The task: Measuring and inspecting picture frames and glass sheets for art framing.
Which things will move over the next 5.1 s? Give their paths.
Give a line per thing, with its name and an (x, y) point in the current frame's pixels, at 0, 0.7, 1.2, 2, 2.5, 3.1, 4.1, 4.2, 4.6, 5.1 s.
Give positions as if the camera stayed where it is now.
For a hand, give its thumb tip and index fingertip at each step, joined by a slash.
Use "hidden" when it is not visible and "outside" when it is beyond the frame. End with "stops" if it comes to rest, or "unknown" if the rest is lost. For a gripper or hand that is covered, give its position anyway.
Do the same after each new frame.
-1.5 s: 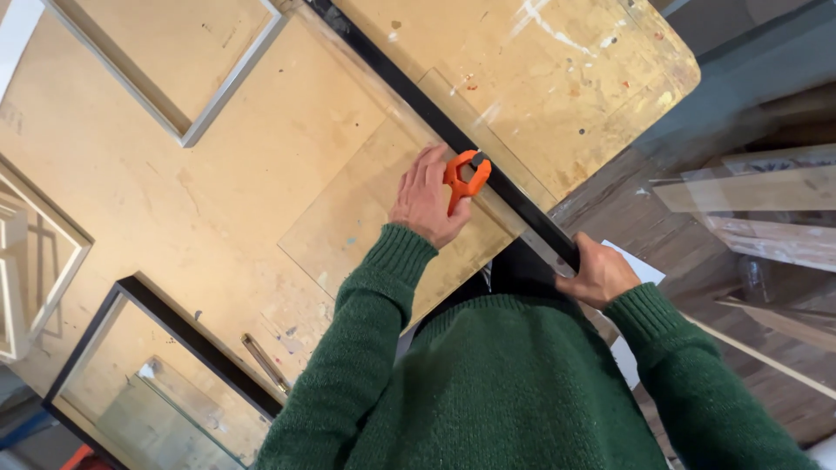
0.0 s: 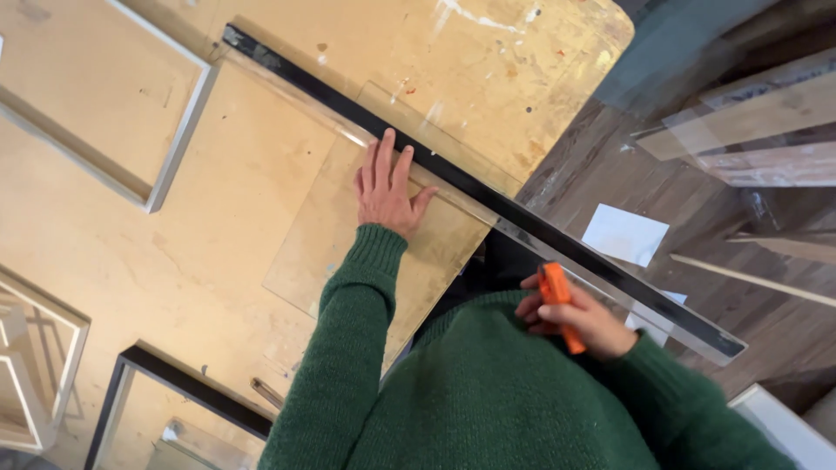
orange spring clamp: (559, 303) (506, 271) (494, 237) (492, 246) stops
brass-tipped glass cutter: (268, 393) (268, 393) (268, 393) (268, 393) (268, 393) (279, 390) (591, 229) (576, 220) (568, 220) (568, 225)
left hand: (436, 190)/(409, 149) (435, 183)/(420, 143) (435, 183)/(422, 145) (307, 77)/(278, 54) (241, 362)/(239, 368) (302, 400)/(297, 408) (412, 173)/(372, 128) (413, 173)/(373, 128) (414, 170)/(385, 128) (408, 168)/(385, 129)
right hand: (546, 309)/(528, 281) (500, 311)/(484, 298) (487, 258)/(496, 261) (506, 316)/(512, 302) (484, 324)/(481, 308) (444, 361)/(445, 342) (584, 222)/(576, 212) (573, 218)/(565, 208) (568, 213)/(556, 205) (566, 222)/(557, 209)

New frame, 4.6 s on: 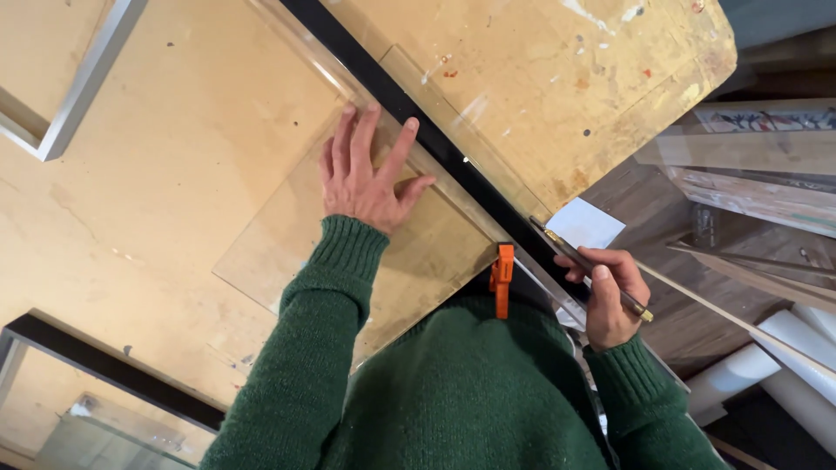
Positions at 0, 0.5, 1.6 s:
brass-tipped glass cutter: (592, 269) (589, 273) (609, 254)
left hand: (432, 176)/(410, 121) (425, 172)/(410, 122) (423, 172)/(390, 124)
right hand: (599, 268)/(584, 252) (592, 274)/(583, 255) (598, 254)/(598, 231)

